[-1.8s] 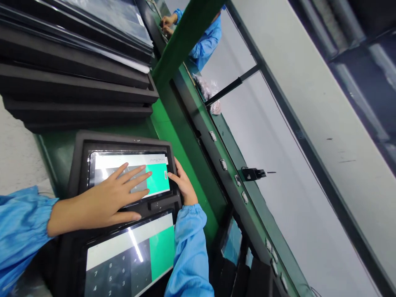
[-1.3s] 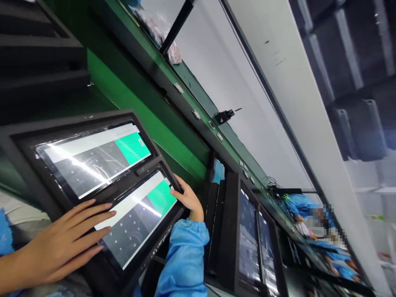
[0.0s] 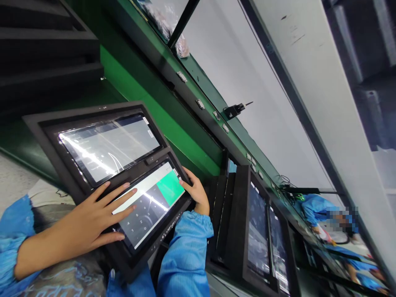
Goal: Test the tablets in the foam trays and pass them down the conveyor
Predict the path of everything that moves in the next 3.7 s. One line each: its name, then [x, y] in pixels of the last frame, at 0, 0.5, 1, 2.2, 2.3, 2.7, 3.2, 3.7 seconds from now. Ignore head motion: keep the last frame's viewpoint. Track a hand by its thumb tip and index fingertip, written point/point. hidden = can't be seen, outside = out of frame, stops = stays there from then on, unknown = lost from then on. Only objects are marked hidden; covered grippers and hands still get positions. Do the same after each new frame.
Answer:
left hand: [125, 236]/[140, 207] [94, 250]/[123, 215] [87, 248]/[118, 212] [93, 240]/[119, 214] [86, 231]/[111, 208] [58, 146]/[73, 138] [56, 154]/[69, 135] [46, 142]/[45, 114]
right hand: [179, 181]/[180, 167] [177, 185]/[180, 167] [177, 185]/[179, 167] [163, 225]/[166, 205] [168, 227]/[172, 209] [180, 217]/[189, 212] [180, 217]/[193, 210] [154, 217]/[152, 204]

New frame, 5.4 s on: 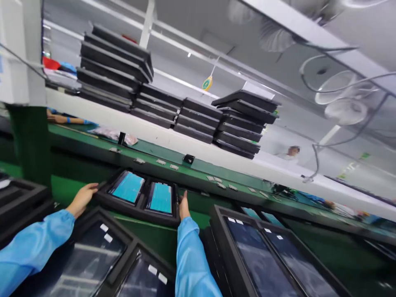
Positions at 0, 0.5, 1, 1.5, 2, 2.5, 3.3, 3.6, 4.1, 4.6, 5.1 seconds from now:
black foam tray with two tablets: [144, 194] [134, 225] stops
black foam tray with two tablets: [118, 268] [100, 295] outside outside outside outside outside stops
left hand: [104, 182]/[101, 182] [90, 209]/[91, 205] unknown

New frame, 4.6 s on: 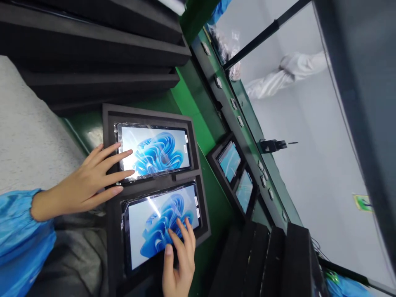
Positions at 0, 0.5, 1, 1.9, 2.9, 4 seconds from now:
black foam tray with two tablets: [156, 185] [156, 185] [156, 185] [146, 193] stops
left hand: [118, 183]/[134, 174] [116, 182]/[132, 167] [116, 178]/[126, 157] [118, 159]/[122, 135] [128, 151]/[142, 145] [121, 150]/[121, 118]
right hand: [169, 244]/[167, 230] [164, 259]/[161, 242] [145, 284]/[139, 260] [198, 174]/[203, 165] [187, 167]/[204, 151] [188, 167]/[204, 151]

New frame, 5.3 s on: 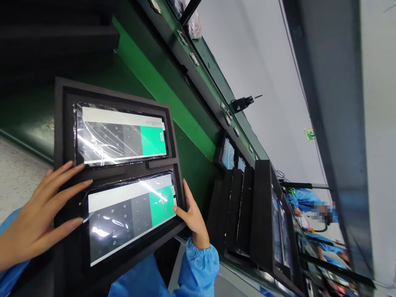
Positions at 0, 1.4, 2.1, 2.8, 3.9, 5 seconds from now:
left hand: [87, 218]/[89, 182] [90, 223]/[94, 187] [89, 226]/[93, 189] [95, 242]/[113, 216] [62, 240]/[94, 207] [66, 209]/[89, 184]
right hand: [172, 205]/[183, 180] [174, 200]/[183, 179] [171, 205]/[183, 178] [175, 198]/[183, 179] [173, 205]/[182, 185] [156, 164]/[155, 149]

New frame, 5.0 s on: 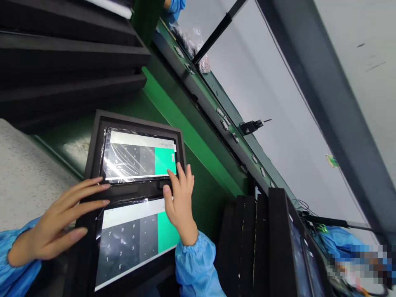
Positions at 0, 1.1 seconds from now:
left hand: [82, 224]/[107, 201] [106, 157]/[114, 149]

